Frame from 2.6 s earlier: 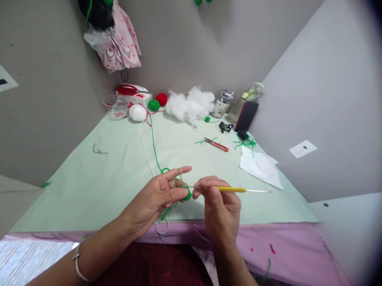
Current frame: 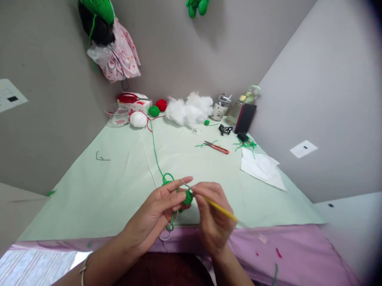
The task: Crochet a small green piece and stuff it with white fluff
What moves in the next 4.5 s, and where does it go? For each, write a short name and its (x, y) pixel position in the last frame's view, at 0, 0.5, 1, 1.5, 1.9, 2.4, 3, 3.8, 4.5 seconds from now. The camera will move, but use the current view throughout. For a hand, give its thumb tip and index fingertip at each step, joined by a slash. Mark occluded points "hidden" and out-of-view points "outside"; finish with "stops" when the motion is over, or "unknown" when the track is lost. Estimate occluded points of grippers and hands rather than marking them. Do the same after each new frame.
yellow-handled crochet hook: (220, 208) (218, 187) (228, 195) (231, 203) (201, 231) (221, 189) (198, 235) (217, 196) (196, 233)
small green crochet piece: (187, 198) (187, 196) (183, 197) (183, 194) (185, 194) (187, 195) (182, 193) (184, 195) (179, 194)
left hand: (189, 189)/(191, 177) (188, 196)/(188, 176) (184, 194)/(188, 178) (184, 189)/(187, 174) (188, 191)/(189, 175) (186, 192)/(189, 179) (185, 191)/(184, 172) (186, 190)/(187, 175) (184, 193)/(182, 172)
right hand: (199, 194)/(190, 189) (204, 185)/(197, 187) (209, 192)/(199, 196) (207, 194)/(196, 193) (190, 201)/(181, 194) (202, 187)/(195, 189) (190, 205)/(180, 199) (198, 190)/(190, 192) (186, 206)/(176, 198)

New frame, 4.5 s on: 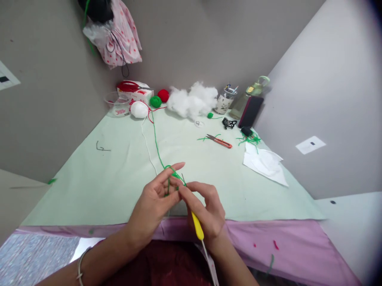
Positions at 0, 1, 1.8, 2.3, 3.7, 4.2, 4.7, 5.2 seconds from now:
yellow-handled crochet hook: (198, 226) (220, 186) (229, 193) (231, 191) (218, 234) (230, 194) (225, 196) (221, 185)
small green crochet piece: (181, 187) (185, 189) (183, 190) (180, 185) (182, 191) (185, 190) (189, 191) (190, 200)
left hand: (187, 185)/(184, 164) (187, 186)/(190, 172) (185, 184)/(186, 166) (185, 180)/(188, 169) (185, 191)/(191, 176) (186, 185)/(187, 166) (195, 189)/(196, 172) (194, 198)/(199, 176)
right hand: (187, 198)/(178, 190) (199, 182)/(192, 183) (205, 187)/(197, 188) (207, 185)/(198, 186) (191, 205)/(182, 196) (210, 189)/(200, 191) (203, 189)/(194, 190) (214, 184)/(207, 190)

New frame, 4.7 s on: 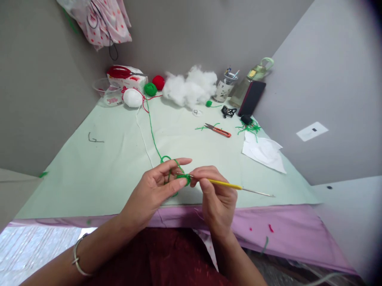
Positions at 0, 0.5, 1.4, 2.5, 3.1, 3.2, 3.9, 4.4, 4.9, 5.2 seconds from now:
yellow-handled crochet hook: (223, 184) (219, 172) (223, 174) (233, 187) (231, 180) (223, 179) (228, 179) (224, 172) (219, 214) (200, 225)
small green crochet piece: (186, 180) (186, 188) (189, 183) (181, 177) (179, 177) (185, 182) (182, 180) (183, 180) (179, 178) (183, 178)
left hand: (191, 178)/(193, 160) (191, 186)/(196, 164) (188, 178)/(192, 161) (184, 173)/(187, 159) (184, 171)/(188, 161) (186, 176)/(187, 160) (184, 179)/(186, 161) (184, 181)/(188, 163) (179, 180)/(187, 167) (188, 179)/(187, 159)
right hand: (200, 177)/(191, 178) (212, 172)/(204, 177) (213, 172)/(204, 176) (208, 180)/(200, 177) (207, 175)/(199, 173) (204, 174)/(195, 176) (208, 176)/(198, 178) (210, 171)/(201, 174) (192, 192)/(182, 187) (188, 193)/(178, 185)

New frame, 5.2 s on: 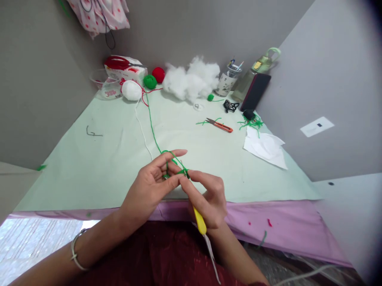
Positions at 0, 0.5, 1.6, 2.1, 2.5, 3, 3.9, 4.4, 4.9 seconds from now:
yellow-handled crochet hook: (199, 220) (222, 177) (228, 169) (227, 191) (206, 206) (223, 170) (230, 179) (221, 166) (211, 218)
right hand: (188, 188)/(177, 179) (200, 173)/(191, 175) (211, 169)/(200, 172) (202, 179)/(192, 174) (190, 179)/(182, 172) (201, 168)/(194, 169) (207, 174)/(197, 176) (212, 163)/(202, 169) (188, 191)/(178, 181)

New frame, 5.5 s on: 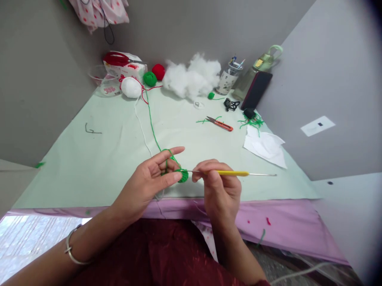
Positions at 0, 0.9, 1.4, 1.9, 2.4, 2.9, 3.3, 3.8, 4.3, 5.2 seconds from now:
yellow-handled crochet hook: (229, 173) (220, 173) (222, 166) (229, 193) (225, 206) (201, 216) (224, 177) (225, 170) (223, 166) (233, 182)
left hand: (184, 170)/(184, 148) (191, 178)/(189, 152) (186, 174)/(184, 149) (179, 172)/(181, 149) (177, 172)/(178, 148) (185, 173)/(180, 148) (186, 172)/(187, 148) (185, 167)/(189, 152) (184, 175)/(189, 156) (184, 170)/(186, 153)
right hand: (211, 170)/(200, 171) (202, 170)/(194, 173) (210, 164)/(202, 169) (201, 183)/(190, 179) (195, 188)/(185, 183) (184, 185)/(174, 177) (203, 170)/(193, 171) (206, 168)/(195, 169) (207, 166)/(198, 169) (210, 174)/(199, 172)

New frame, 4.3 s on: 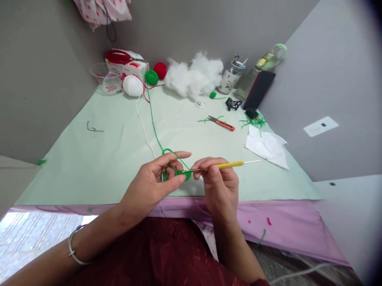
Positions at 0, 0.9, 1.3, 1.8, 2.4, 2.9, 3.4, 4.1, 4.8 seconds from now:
yellow-handled crochet hook: (226, 165) (236, 181) (230, 179) (228, 174) (235, 182) (228, 173) (213, 173) (221, 184) (237, 182)
small green crochet piece: (186, 175) (181, 172) (184, 177) (189, 177) (184, 177) (183, 177) (180, 181) (183, 185) (183, 171)
left hand: (186, 174)/(191, 155) (186, 169)/(188, 152) (189, 174)/(191, 152) (191, 174)/(195, 158) (185, 174)/(191, 158) (185, 171)/(189, 153) (181, 174)/(186, 154) (186, 182)/(188, 159) (191, 164)/(195, 152)
right hand: (210, 165)/(200, 168) (213, 173)/(202, 171) (209, 173)/(198, 174) (206, 170)/(198, 170) (210, 177)/(199, 175) (209, 170)/(197, 171) (190, 168)/(180, 169) (195, 179)/(185, 179) (210, 174)/(202, 168)

